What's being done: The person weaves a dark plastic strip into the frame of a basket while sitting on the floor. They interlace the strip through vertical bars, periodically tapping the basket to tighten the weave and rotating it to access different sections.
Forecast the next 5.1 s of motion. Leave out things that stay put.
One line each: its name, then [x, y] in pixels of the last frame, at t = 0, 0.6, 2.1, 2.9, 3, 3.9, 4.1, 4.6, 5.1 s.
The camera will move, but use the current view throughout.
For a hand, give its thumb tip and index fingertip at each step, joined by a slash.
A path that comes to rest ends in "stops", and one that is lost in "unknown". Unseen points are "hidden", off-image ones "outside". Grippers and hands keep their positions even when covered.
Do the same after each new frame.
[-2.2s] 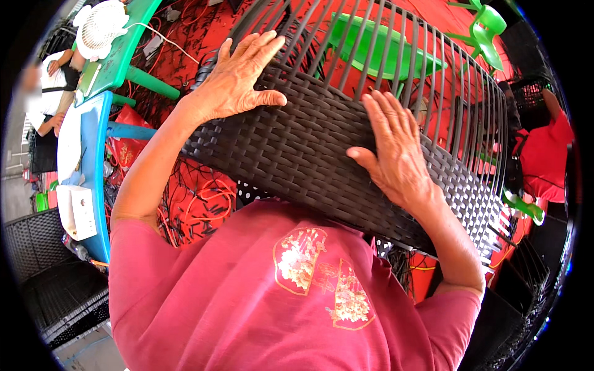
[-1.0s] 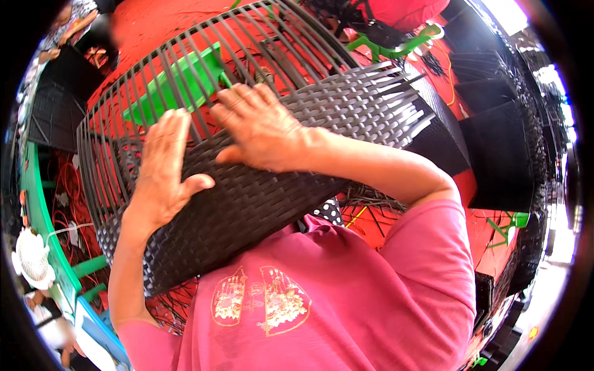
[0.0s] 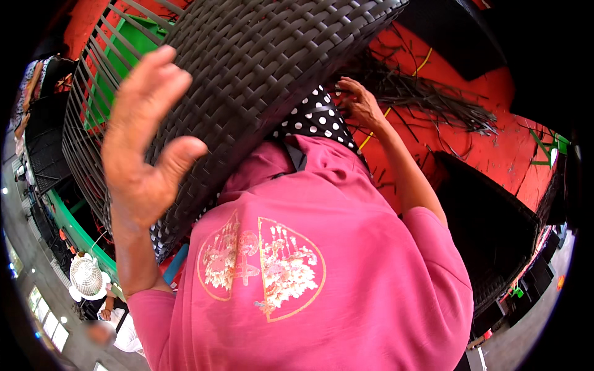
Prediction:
dark woven basket frame: [190, 60] [190, 60] [190, 60] [216, 47] [218, 46] [220, 39] [218, 39] [201, 27] [198, 32]
dark plastic weaving strip: hidden [325, 120] [322, 119] outside outside outside outside outside outside
left hand: [210, 147]/[188, 72] [275, 190]/[266, 148] [306, 136]/[287, 138] outside outside outside outside outside outside
right hand: [346, 98]/[337, 81] [345, 110]/[333, 122] [348, 132]/[329, 115] outside outside outside outside outside outside

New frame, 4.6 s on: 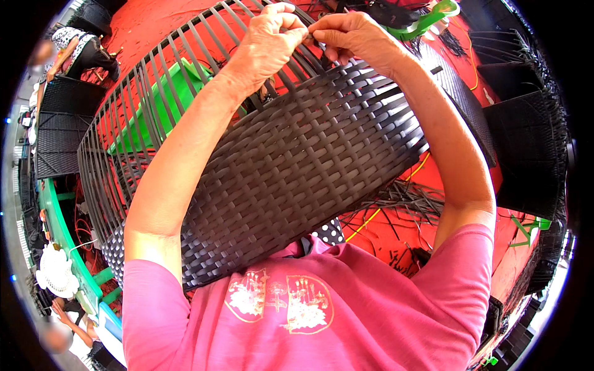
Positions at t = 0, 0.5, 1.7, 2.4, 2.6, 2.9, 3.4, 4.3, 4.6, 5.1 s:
dark woven basket frame: [251, 130] [246, 132] [209, 161] [209, 161] [209, 161] [211, 155] [237, 126] stops
dark plastic weaving strip: [311, 37] [306, 76] [254, 70] [244, 103] [225, 94] [236, 107] [197, 111] [167, 145] [178, 149] [176, 152]
left hand: [307, 34]/[304, 37] [292, 79]/[288, 75] [251, 69]/[250, 76] [230, 105]/[232, 102] [209, 98]/[211, 102] [205, 125]/[207, 119] [181, 120]/[179, 118] [142, 148]/[143, 144] [164, 154]/[162, 149] [164, 155]/[164, 154]
right hand: [316, 34]/[307, 35] [308, 74]/[307, 69] [261, 78]/[260, 75] [241, 96]/[240, 91] [220, 101]/[217, 96] [237, 101]/[236, 97] [193, 121]/[189, 113] [167, 146]/[170, 143] [179, 151]/[180, 147] [178, 151]/[178, 150]

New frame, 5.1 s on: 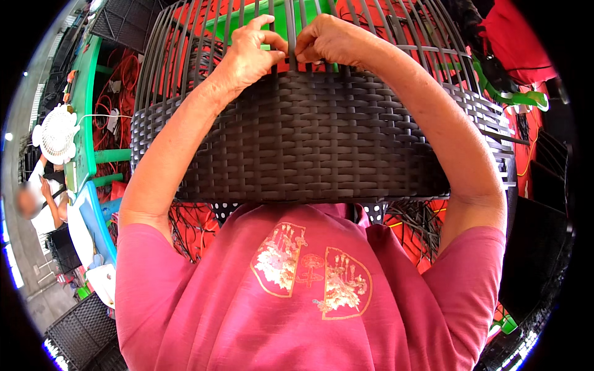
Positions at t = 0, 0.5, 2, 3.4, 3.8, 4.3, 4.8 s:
dark plastic weaving strip: [299, 58] [274, 43] [232, 69] [181, 83] [184, 86] [139, 83] [163, 86]
left hand: [285, 54]/[284, 53] [258, 46]/[260, 41] [187, 73]/[187, 71] [146, 83]/[147, 81] [166, 93]/[168, 86] [125, 88]/[125, 91] [151, 99]/[157, 88]
right hand: [303, 58]/[301, 58] [281, 41]/[280, 43] [215, 62]/[217, 62] [162, 81]/[166, 81] [172, 87]/[174, 86] [142, 88]/[143, 86] [163, 85]/[166, 84]

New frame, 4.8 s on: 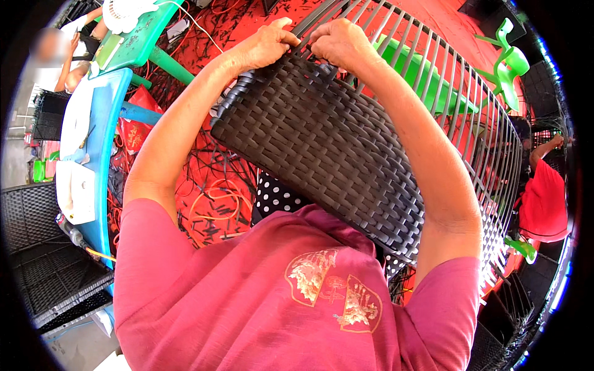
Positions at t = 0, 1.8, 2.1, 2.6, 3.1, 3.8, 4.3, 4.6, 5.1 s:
dark woven basket frame: [371, 111] [436, 179] [435, 169] [403, 139] [399, 141] [451, 181] [467, 193] stops
dark plastic weaving strip: [311, 51] [403, 118] [406, 114] [402, 107] [404, 109] [411, 114] [457, 147] [443, 138] [467, 161]
left hand: [285, 49]/[296, 44] [124, 58]/[120, 58] [142, 36]/[145, 32] [273, 41]/[279, 41] [269, 40]/[260, 42] [205, 6]/outside [248, 35]/[235, 46] [239, 32]/[235, 40] [225, 21]/[232, 23]
right hand: [320, 53]/[321, 54] [386, 211]/[403, 191] [389, 208]/[404, 189] [402, 216]/[413, 195] [398, 215]/[409, 195] [389, 214]/[405, 197] [513, 225]/[513, 225] [506, 214]/[507, 214] [527, 231]/[524, 226]

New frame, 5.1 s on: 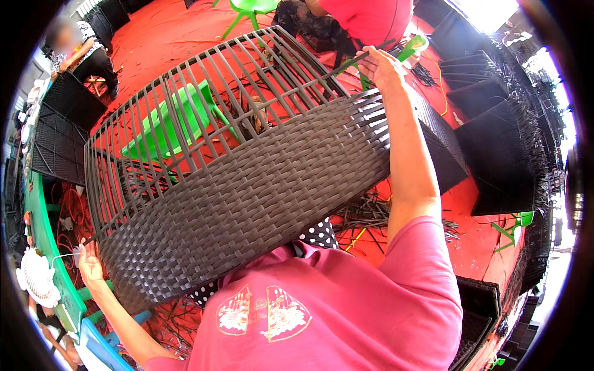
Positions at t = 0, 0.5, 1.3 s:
dark plastic weaving strip: [237, 119] [222, 128] [234, 132]
left hand: [79, 245]/[83, 241] [80, 245]/[84, 243] [84, 264]/[97, 265]
right hand: [370, 47]/[364, 49] [363, 60]/[363, 66] [386, 62]/[387, 60]

